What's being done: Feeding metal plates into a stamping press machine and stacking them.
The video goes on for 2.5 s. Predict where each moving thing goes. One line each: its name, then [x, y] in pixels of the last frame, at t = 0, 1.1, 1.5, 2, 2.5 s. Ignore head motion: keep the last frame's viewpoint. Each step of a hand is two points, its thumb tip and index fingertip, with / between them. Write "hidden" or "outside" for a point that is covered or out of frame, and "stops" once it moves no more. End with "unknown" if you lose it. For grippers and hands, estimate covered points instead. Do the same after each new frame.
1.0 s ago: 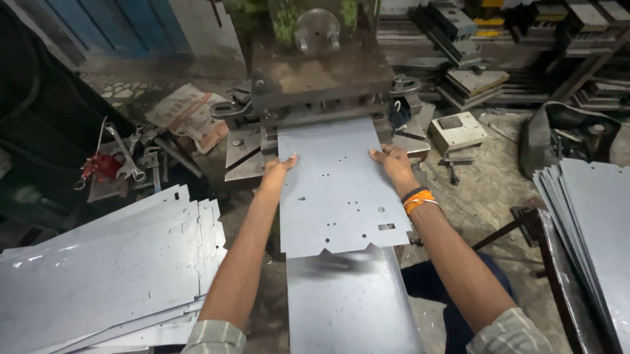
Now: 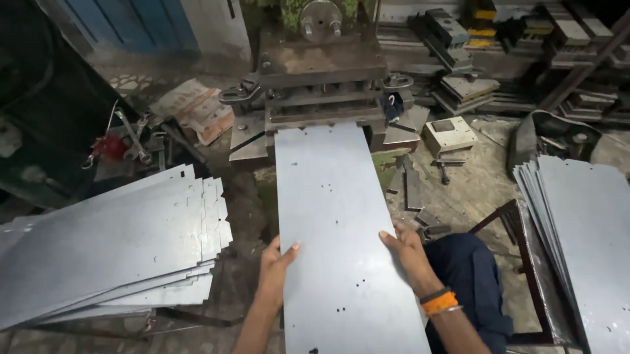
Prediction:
punched grey metal plate: [106, 251] [72, 266] [96, 265] [151, 262] [257, 284]
left hand: [297, 249]/[294, 235] [176, 239]/[149, 234] [218, 251]/[207, 241] [138, 301]/[147, 316] [197, 306]/[194, 299]
right hand: [383, 236]/[381, 223] [238, 248]/[236, 235] [233, 248]/[237, 249] [256, 259]/[259, 251] [354, 228]/[332, 244]

